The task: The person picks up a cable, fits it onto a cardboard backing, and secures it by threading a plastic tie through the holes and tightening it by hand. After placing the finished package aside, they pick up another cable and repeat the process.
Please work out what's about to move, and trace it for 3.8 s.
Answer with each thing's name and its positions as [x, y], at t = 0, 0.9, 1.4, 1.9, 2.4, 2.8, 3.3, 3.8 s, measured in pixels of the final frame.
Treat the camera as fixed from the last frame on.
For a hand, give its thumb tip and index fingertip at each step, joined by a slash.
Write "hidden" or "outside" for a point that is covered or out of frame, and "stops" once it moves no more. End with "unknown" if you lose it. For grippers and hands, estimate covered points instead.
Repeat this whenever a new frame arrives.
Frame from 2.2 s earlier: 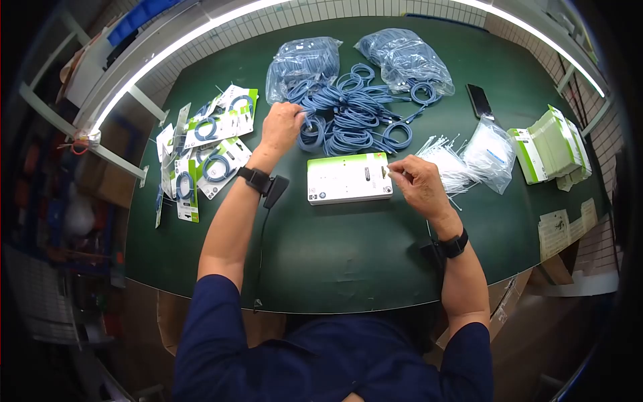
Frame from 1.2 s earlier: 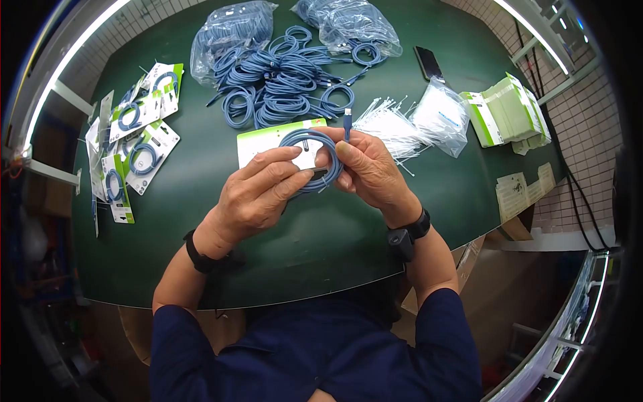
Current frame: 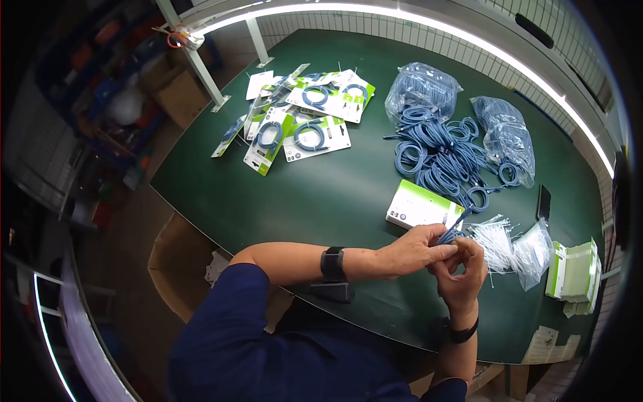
coiled blue cable: [449, 238] [450, 220] [440, 232] [437, 233] [429, 237] [427, 244] [444, 231] [451, 225]
left hand: [455, 244]/[455, 247] [443, 204]/[446, 219] [435, 198]/[444, 216] [440, 201]/[444, 212] [436, 232]/[441, 220] [427, 244]/[430, 241] [447, 213]/[450, 175] [447, 265]/[469, 239]
right hand: [435, 257]/[457, 235] [477, 228]/[455, 223] [466, 229]/[450, 216] [454, 231]/[440, 224] [442, 236]/[432, 252] [433, 245]/[427, 261] [456, 233]/[442, 242] [463, 231]/[447, 234]

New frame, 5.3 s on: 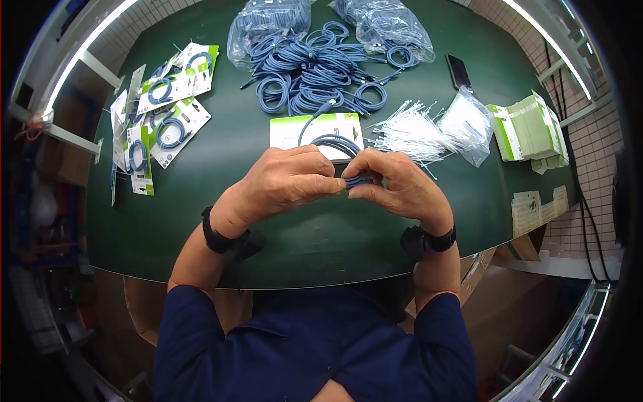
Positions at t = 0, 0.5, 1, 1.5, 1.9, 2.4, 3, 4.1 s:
coiled blue cable: [336, 159] [334, 154] [359, 125] [352, 125] [365, 116] [310, 160] [309, 167] [308, 161]
green and white backing card: [315, 134] [315, 134] [315, 134] [315, 134] [315, 138] [311, 195] [286, 203] [303, 173]
left hand: [328, 191]/[341, 185] [328, 186]/[343, 183] [318, 155]/[317, 120] [313, 166]/[310, 116] [292, 146]/[302, 136] [297, 202]/[295, 198] [301, 218]/[311, 215] [308, 176]/[313, 168]
right hand: [351, 197]/[350, 177] [352, 187]/[349, 175] [366, 155]/[364, 144] [358, 154]/[356, 146] [361, 149]/[366, 138] [317, 187]/[315, 179] [319, 194]/[312, 191] [320, 195]/[317, 181]

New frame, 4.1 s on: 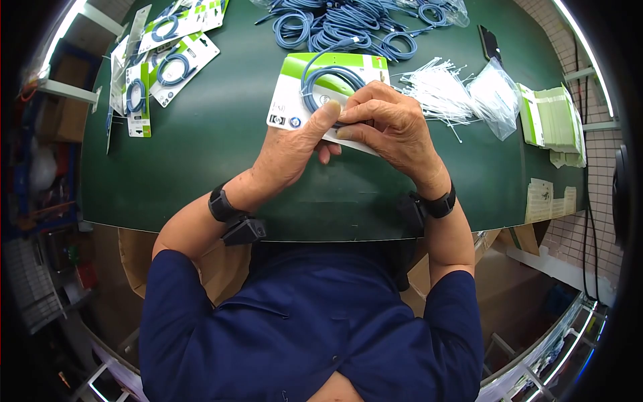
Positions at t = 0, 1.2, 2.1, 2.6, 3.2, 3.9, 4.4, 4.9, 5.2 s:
coiled blue cable: [334, 92] [336, 97] [325, 80] [321, 77] [317, 72] [349, 170] [380, 227] [382, 233] [383, 233]
green and white backing card: [327, 106] [333, 118] [331, 88] [326, 83] [328, 75] [340, 150] [342, 185] [339, 191] [339, 192]
white plastic zip tie: hidden hidden hidden [413, 123] [421, 120] [396, 72] [393, 108] [370, 141] [368, 141]
left hand: [333, 109]/[337, 103] [330, 91]/[341, 97] [322, 81]/[319, 74] [319, 79]/[316, 72] [316, 78]/[304, 64] [328, 160]/[335, 136] [325, 177]/[340, 161] [328, 186]/[342, 175] [328, 184]/[341, 173]
right hand: [343, 134]/[342, 117] [341, 133]/[341, 115] [404, 96]/[406, 90] [414, 125]/[423, 128] [415, 105]/[416, 105] [394, 72]/[391, 69] [386, 103]/[389, 91] [356, 149]/[360, 134] [355, 146]/[359, 132]

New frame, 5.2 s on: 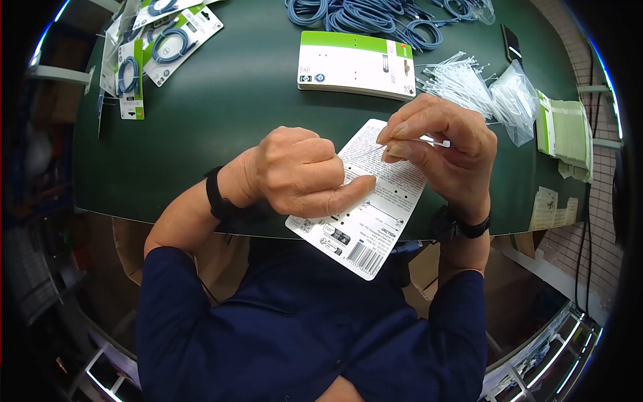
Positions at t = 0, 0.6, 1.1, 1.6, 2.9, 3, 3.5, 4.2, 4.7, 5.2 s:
coiled blue cable: [406, 247] [411, 244] [361, 102] [382, 39] [393, 32] [393, 31] [396, 37] [391, 35] stops
green and white backing card: [360, 198] [365, 198] [359, 85] [394, 39] [400, 29] [400, 29] [404, 32] [400, 32] stops
white plastic zip tie: [398, 144] [388, 154] [330, 145] [376, 96] [386, 109] [385, 105] [387, 95] [388, 104] [373, 118] [381, 118]
left hand: [347, 187]/[366, 178] [355, 184]/[374, 176] [358, 107]/[354, 79] [382, 47]/[362, 30] [391, 45]/[379, 28] [392, 45]/[383, 31] [381, 35]/[378, 22] [374, 27]/[371, 20] stops
right hand: [387, 151]/[394, 135] [375, 168]/[377, 157] [456, 84]/[474, 68] [396, 99]/[392, 88] [389, 91]/[398, 87] [391, 88]/[399, 84] [396, 89]/[404, 82] [396, 92]/[400, 82] [381, 108]/[382, 97] [377, 114]/[383, 110]

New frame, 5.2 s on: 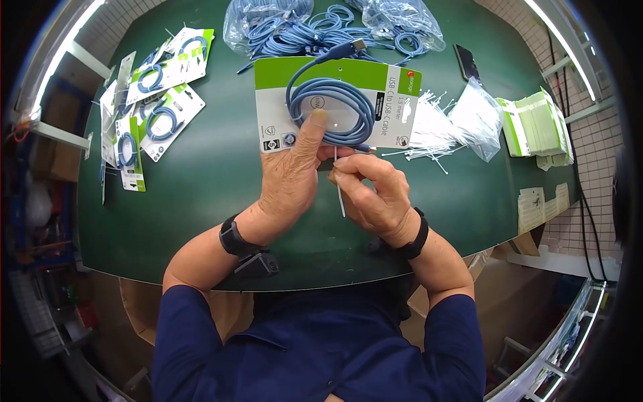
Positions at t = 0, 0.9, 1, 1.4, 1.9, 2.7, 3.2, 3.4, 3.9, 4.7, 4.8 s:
coiled blue cable: [331, 111] [335, 115] [341, 118] [346, 122] [349, 123] [344, 122] [346, 124] [347, 124] [350, 124] [344, 123] [342, 121]
green and white backing card: [337, 105] [340, 108] [344, 111] [348, 119] [349, 118] [341, 111] [342, 112] [343, 113] [352, 117] stops
white plastic zip tie: [338, 182] [341, 185] [357, 174] [363, 129] [356, 138] [349, 165] [352, 165] [350, 165] [346, 160] [344, 150] [342, 149]
left hand: [318, 114]/[320, 99] [322, 115]/[324, 104] [324, 117]/[324, 106] [342, 133]/[343, 122] [340, 133]/[343, 128] [337, 127]/[335, 120] [338, 127]/[334, 117] [339, 128]/[336, 120] [341, 131]/[340, 129] [337, 125]/[332, 111] [335, 125]/[330, 108]
right hand: [336, 177]/[336, 177] [336, 173]/[341, 173] [342, 168]/[354, 164] [362, 139]/[367, 131] [363, 149]/[351, 139] [354, 162]/[355, 162] [358, 156]/[359, 154] [358, 153]/[358, 153] [358, 152]/[354, 148] [414, 134]/[415, 133] [468, 115]/[473, 113]

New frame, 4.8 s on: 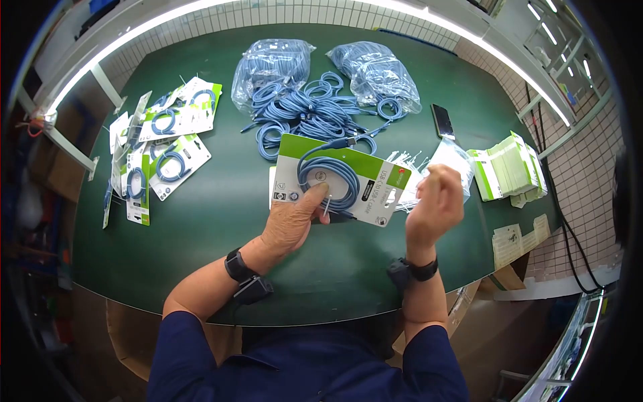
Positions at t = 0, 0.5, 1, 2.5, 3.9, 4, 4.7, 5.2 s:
coiled blue cable: [329, 183] [338, 202] [336, 206] [327, 195] [322, 219] [320, 221] stops
green and white backing card: [340, 180] [353, 202] [353, 206] [340, 189] [324, 209] [322, 210] [318, 212] [315, 212]
white plastic zip tie: [328, 205] [335, 224] hidden hidden hidden hidden hidden hidden
left hand: [323, 187]/[320, 173] [336, 207]/[338, 188] [335, 205]/[335, 188] [332, 200]/[329, 184] [311, 220]/[325, 194] [310, 223]/[323, 197] [302, 228]/[308, 217] [301, 227]/[302, 221]
right hand: [427, 174]/[431, 172] [400, 218]/[353, 194] [370, 200]/[353, 188] [406, 166]/[392, 158] [327, 221]/[333, 211] [324, 221]/[331, 213] [326, 220]/[336, 216] [323, 224]/[334, 218]

